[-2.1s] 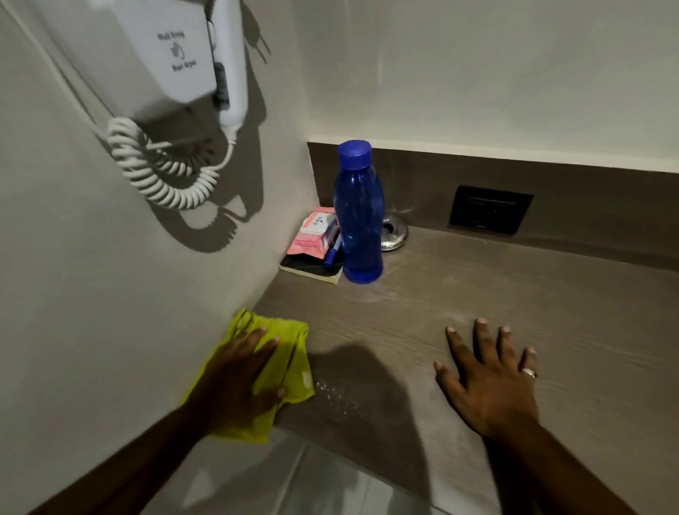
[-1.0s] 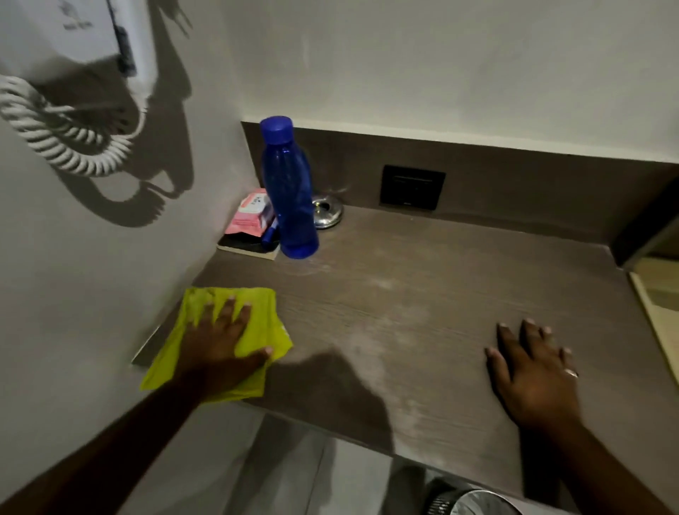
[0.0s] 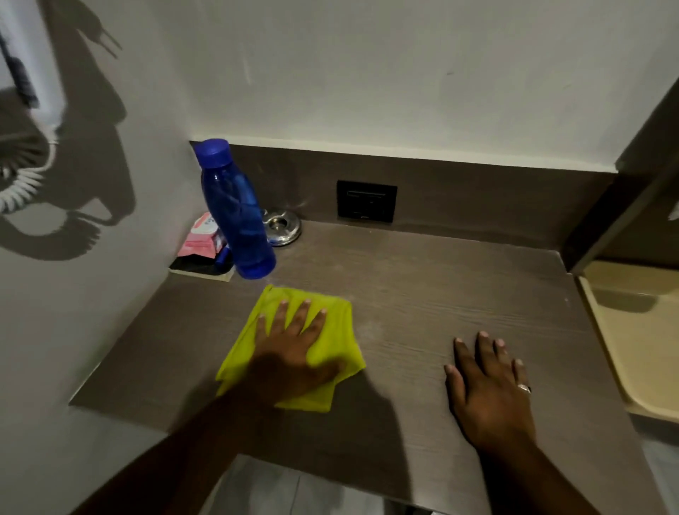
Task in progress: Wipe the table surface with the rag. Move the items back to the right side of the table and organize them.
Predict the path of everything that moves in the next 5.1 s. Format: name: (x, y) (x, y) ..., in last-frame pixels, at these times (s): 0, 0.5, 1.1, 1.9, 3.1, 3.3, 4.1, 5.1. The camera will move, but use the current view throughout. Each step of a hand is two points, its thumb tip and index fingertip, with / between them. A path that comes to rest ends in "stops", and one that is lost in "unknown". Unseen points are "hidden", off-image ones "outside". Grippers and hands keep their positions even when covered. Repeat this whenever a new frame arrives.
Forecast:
yellow rag: (297, 345) (363, 312) (359, 330) (336, 354) (374, 424) (380, 423) outside outside
left hand: (340, 364)/(321, 309) (407, 336)/(382, 288) (405, 360)/(385, 307) (378, 392)/(365, 333) (369, 384)/(338, 352) (364, 360)/(368, 359) (642, 380)/(639, 359) outside/(636, 304)
right hand: (452, 365)/(460, 336) (452, 368)/(460, 343) (451, 366)/(458, 346) (452, 365)/(463, 336) (401, 398)/(413, 405) (431, 396)/(426, 398) outside outside

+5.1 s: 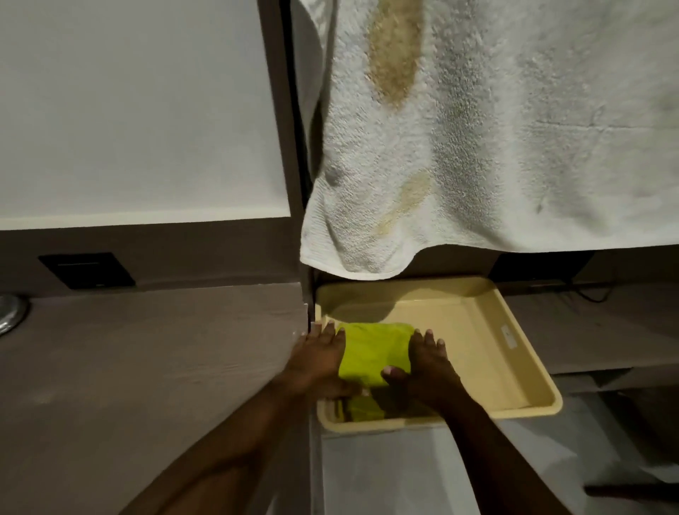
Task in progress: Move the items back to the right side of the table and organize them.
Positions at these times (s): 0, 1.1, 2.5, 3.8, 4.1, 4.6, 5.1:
yellow rag: (373, 363) (393, 357) stops
blue water bottle: hidden outside (184, 318) (201, 316) stops
round steel ashtray: (8, 312) (8, 312) (8, 312) outside outside outside outside
left hand: (364, 392)/(342, 324) outside (141, 346)/(150, 306) outside outside outside outside
right hand: (382, 368)/(416, 329) outside (54, 221)/(113, 197) outside outside/(19, 362) outside outside

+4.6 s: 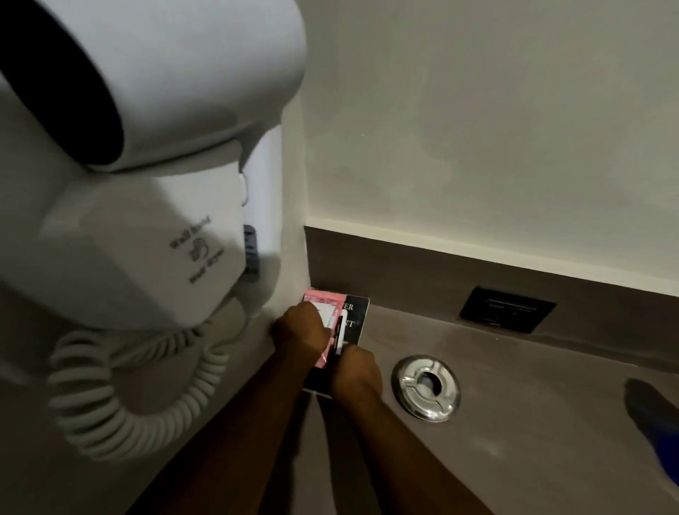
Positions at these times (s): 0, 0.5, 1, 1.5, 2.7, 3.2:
pink wet wipes pack: (324, 316) (382, 314) (592, 471) (568, 465) stops
white marker with blue cap: (342, 332) (442, 366) outside outside outside outside
black paperback book: (348, 329) (348, 329) (348, 329) (348, 329) (332, 349) (455, 508)
left hand: (326, 326)/(310, 316) (385, 341)/(360, 307) (578, 487)/(582, 416) (522, 464)/(514, 385) (285, 389)/(290, 379) outside
right hand: (332, 358)/(336, 360) (434, 409)/(446, 427) outside outside (351, 374)/(343, 387) outside

